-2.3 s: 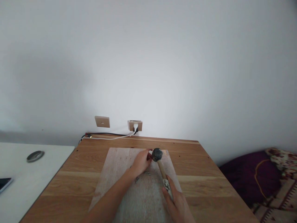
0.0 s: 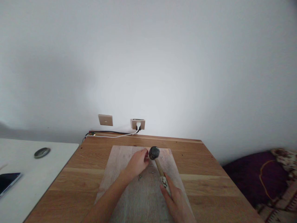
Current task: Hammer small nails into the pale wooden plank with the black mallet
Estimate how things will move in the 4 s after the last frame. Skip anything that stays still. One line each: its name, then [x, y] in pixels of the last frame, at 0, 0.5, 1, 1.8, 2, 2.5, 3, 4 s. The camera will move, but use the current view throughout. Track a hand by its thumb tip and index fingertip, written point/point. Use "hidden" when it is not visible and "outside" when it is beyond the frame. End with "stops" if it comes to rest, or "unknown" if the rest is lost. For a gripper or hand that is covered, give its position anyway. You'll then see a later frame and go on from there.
black mallet with wooden handle: [161, 172] [168, 172] [163, 172] [155, 171] [159, 170] [164, 172] [159, 172] [150, 169]
left hand: [146, 160]/[149, 158] [146, 159]/[150, 161] [143, 157]/[146, 157] [141, 158]/[141, 152] [145, 166]/[146, 166] [143, 160]/[146, 161] [138, 157]/[141, 158] [132, 171]/[134, 173]
right hand: [163, 186]/[163, 174] [170, 186]/[169, 176] [164, 186]/[164, 175] [157, 184]/[157, 173] [159, 183]/[160, 173] [165, 186]/[166, 176] [160, 187]/[161, 176] [151, 183]/[152, 172]

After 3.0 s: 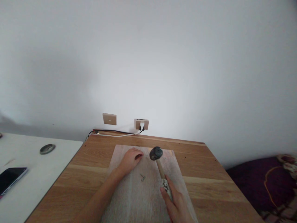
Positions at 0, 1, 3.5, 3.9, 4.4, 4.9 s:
black mallet with wooden handle: [162, 173] [152, 169] hidden [151, 169] [149, 170] [143, 169]
left hand: [141, 157]/[144, 157] [135, 170]/[137, 173] [139, 173]/[142, 174] [131, 156]/[135, 156] [132, 157]/[135, 157] [129, 158]/[132, 149]
right hand: [163, 187]/[163, 177] [154, 183]/[154, 172] unknown

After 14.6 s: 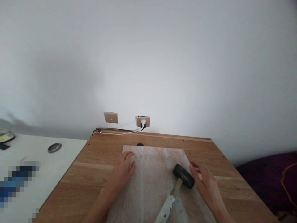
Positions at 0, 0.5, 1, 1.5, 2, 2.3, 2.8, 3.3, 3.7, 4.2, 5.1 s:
bunch of small metal nails: hidden hidden hidden hidden hidden hidden hidden [140, 154] [138, 150] [148, 161] [155, 177]
left hand: [131, 164]/[134, 157] [134, 159]/[138, 158] [136, 150]/[137, 151] [137, 159]/[139, 158] [141, 158]/[141, 160] [141, 147]/[140, 153] [146, 158]/[146, 159] [144, 146]/[142, 152] [139, 144]/[137, 148] [153, 153]/[153, 159] [152, 180]/[158, 184]
right hand: [192, 169]/[190, 165] [173, 157]/[175, 159] [173, 157]/[170, 160] [171, 160]/[166, 161] [167, 159]/[162, 160] [165, 158]/[159, 159] [158, 159]/[153, 160] [153, 158]/[148, 158] [154, 149]/[150, 148] [152, 159]/[144, 159] [161, 158]/[155, 151]

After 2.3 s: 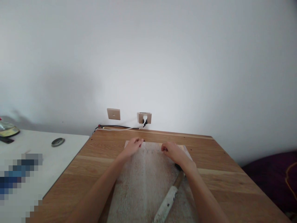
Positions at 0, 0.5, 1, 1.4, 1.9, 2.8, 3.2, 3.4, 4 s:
bunch of small metal nails: hidden hidden [143, 146] [141, 142] [150, 152] [157, 168] [157, 170] stops
left hand: [143, 140]/[142, 146] [148, 151]/[148, 152] [147, 138]/[144, 145] [142, 137]/[140, 140] [155, 144]/[155, 150] [155, 170]/[161, 174] [154, 171]/[165, 171] [155, 169]/[164, 173] [154, 172]/[158, 175]
right hand: [167, 151]/[162, 152] [161, 152]/[156, 153] [155, 151]/[150, 151] [156, 140]/[152, 139] [155, 148]/[147, 149] [164, 143]/[157, 138] [166, 143]/[159, 137] [166, 144]/[160, 138] [164, 145]/[158, 138]

